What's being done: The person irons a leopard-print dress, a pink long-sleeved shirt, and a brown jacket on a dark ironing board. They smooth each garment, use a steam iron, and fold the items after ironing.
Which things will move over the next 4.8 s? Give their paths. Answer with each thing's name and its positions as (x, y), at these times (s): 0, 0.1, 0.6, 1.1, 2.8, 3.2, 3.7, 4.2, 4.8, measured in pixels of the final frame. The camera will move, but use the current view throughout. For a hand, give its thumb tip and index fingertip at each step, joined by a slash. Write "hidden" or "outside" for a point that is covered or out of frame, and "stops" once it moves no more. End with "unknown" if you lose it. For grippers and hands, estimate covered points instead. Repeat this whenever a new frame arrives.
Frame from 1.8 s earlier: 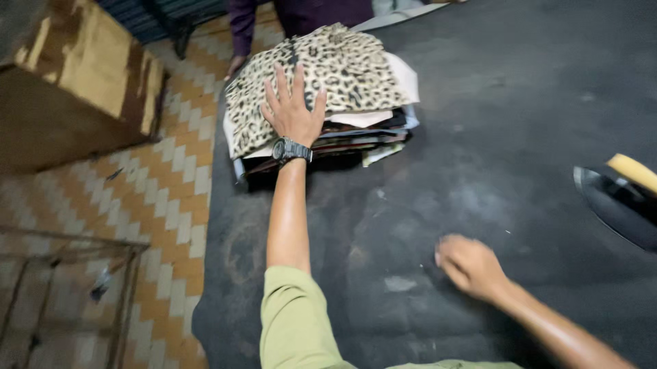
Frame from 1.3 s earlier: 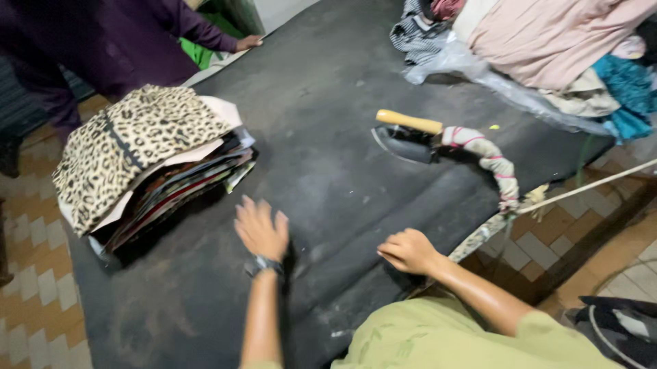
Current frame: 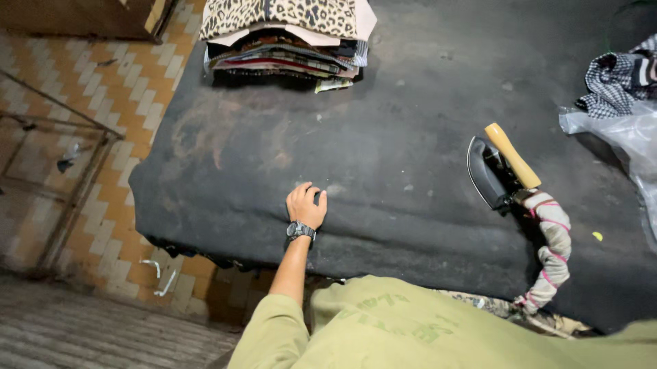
pink long-sleeved shirt: hidden hidden (521, 152) (303, 180) (334, 118) (328, 175) (324, 172) (330, 204) (299, 314)
left hand: (324, 193)/(317, 190) (325, 192)/(319, 190) (289, 167)/(293, 161) (237, 149)/(252, 140) (123, 108)/(123, 122) (258, 209)/(250, 199) (279, 199)/(278, 193) (303, 253)/(294, 252) (397, 284)/(410, 270)
right hand: (581, 204)/(578, 202) (583, 206)/(584, 202) (398, 271)/(391, 271) (486, 240)/(490, 242) (580, 176)/(569, 161) (481, 259)/(491, 258) (424, 216)/(426, 214) (420, 272)/(424, 268) (343, 297)/(377, 272)

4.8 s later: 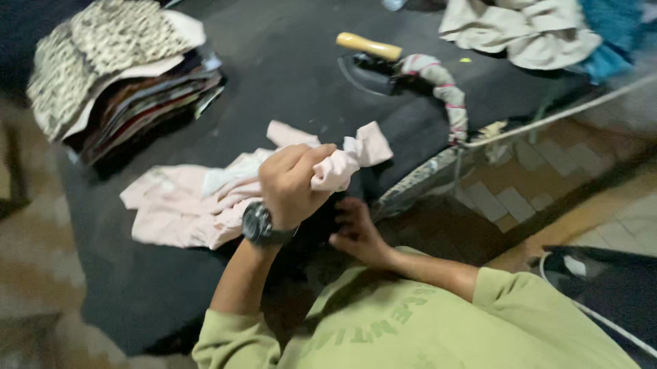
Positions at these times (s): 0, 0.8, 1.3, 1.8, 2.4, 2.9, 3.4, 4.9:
pink long-sleeved shirt: (241, 195) (245, 208) (314, 260) (270, 166) (298, 158) (278, 167) (277, 166) (287, 171)
left hand: (336, 169)/(332, 147) (301, 157)/(254, 132) (143, 327)/(76, 323) (125, 149)/(74, 144) (252, 257)/(242, 264) (203, 245)/(182, 245) (194, 230)/(189, 233) (208, 134)/(207, 133)
right hand: (334, 241)/(344, 203) (348, 262)/(328, 253) (459, 164)/(465, 156) (330, 31)/(336, 26) (391, 171)/(399, 167) (361, 182)/(366, 169) (361, 151)/(361, 153) (275, 109)/(274, 103)

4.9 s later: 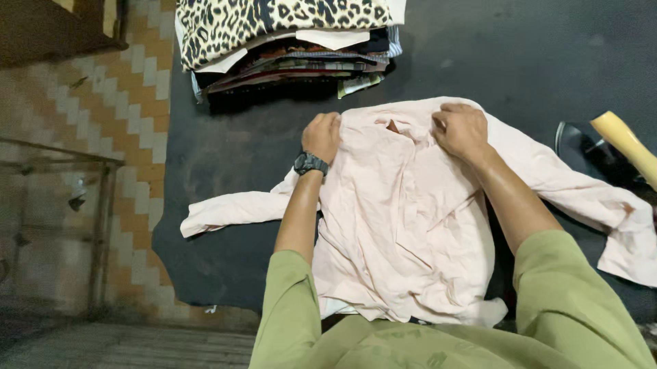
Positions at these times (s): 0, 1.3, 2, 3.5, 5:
pink long-sleeved shirt: (406, 210) (409, 192) (408, 201) (405, 188) (419, 208)
left hand: (339, 118)/(337, 115) (395, 116)/(383, 97) (330, 106)/(343, 111) (369, 158)/(357, 149) (317, 300)/(310, 293)
right hand: (433, 129)/(436, 120) (424, 100)/(426, 93) (448, 62)/(438, 79) (420, 187)/(431, 181) (533, 322)/(548, 312)

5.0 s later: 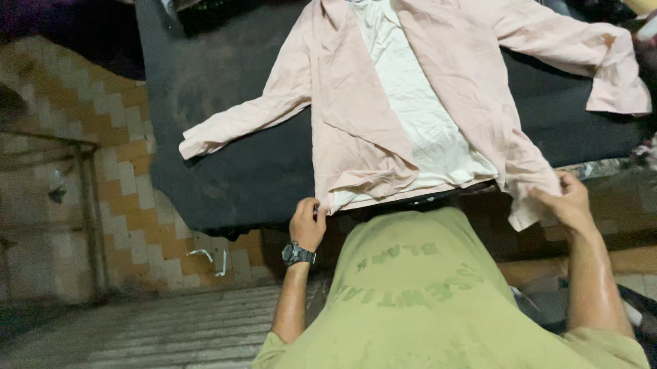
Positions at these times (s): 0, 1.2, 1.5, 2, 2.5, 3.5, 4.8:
pink long-sleeved shirt: (411, 97) (414, 91) (398, 89) (386, 95) (402, 105) (405, 97) (388, 104)
left hand: (324, 206)/(317, 200) (381, 47)/(373, 52) (332, 128)/(308, 121) (335, 202)/(312, 183) (336, 215)/(325, 206) (360, 185)/(358, 179) (362, 162)/(354, 146)
right hand: (527, 187)/(540, 176) (458, 189)/(463, 187) (462, 170)/(463, 160) (449, 163)/(462, 166) (507, 174)/(510, 168) (447, 196)/(449, 193) (475, 174)/(481, 174)

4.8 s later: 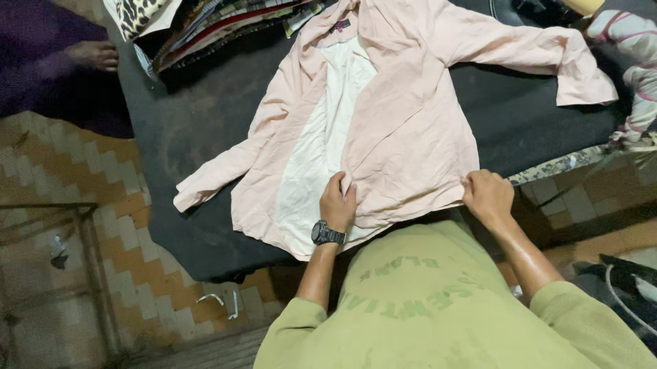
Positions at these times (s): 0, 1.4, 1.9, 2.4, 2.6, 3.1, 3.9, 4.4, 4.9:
pink long-sleeved shirt: (370, 128) (387, 108) (384, 108) (378, 99) (387, 98) (380, 116) (372, 129) (374, 143) (374, 122)
left hand: (353, 187)/(343, 173) (333, 12)/(332, 6) (341, 3)/outside outside (347, 21)/outside (386, 149)/(378, 139) (379, 210)/(364, 198) (374, 200)/(362, 193) (373, 192)/(368, 188)
right hand: (464, 181)/(471, 180) (412, 11)/(414, 15) (396, 69)/(404, 63) (375, 142)/(369, 113) (413, 133)/(413, 122) (453, 69)/(458, 81) (492, 176)/(503, 167) (509, 182)/(517, 181) (392, 167)/(393, 153)

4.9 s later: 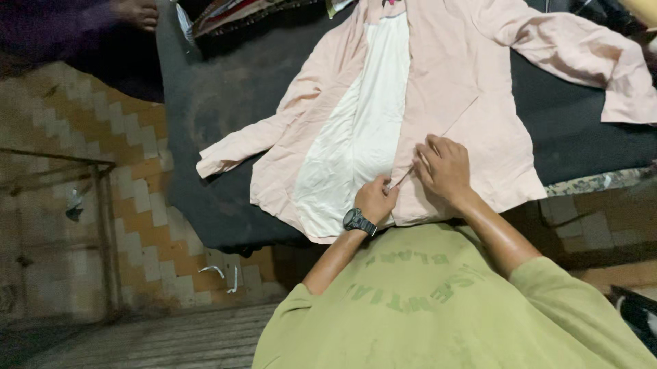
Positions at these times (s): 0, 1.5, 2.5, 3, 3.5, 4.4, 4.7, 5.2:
pink long-sleeved shirt: (406, 113) (432, 108) (424, 92) (422, 89) (424, 90) (418, 108) (419, 108) (421, 96)
left hand: (394, 185)/(389, 180) (359, 68)/(355, 62) (351, 14)/(354, 7) (352, 28)/(346, 26) (337, 26)/(336, 17) (344, 18)/(342, 29) (346, 19)/(342, 33) (326, 63)/(319, 63)
right hand: (417, 161)/(420, 147) (496, 180)/(504, 170) (448, 132)/(443, 119) (423, 121)/(424, 113) (417, 148)/(420, 135) outside outside (415, 114)/(420, 104)

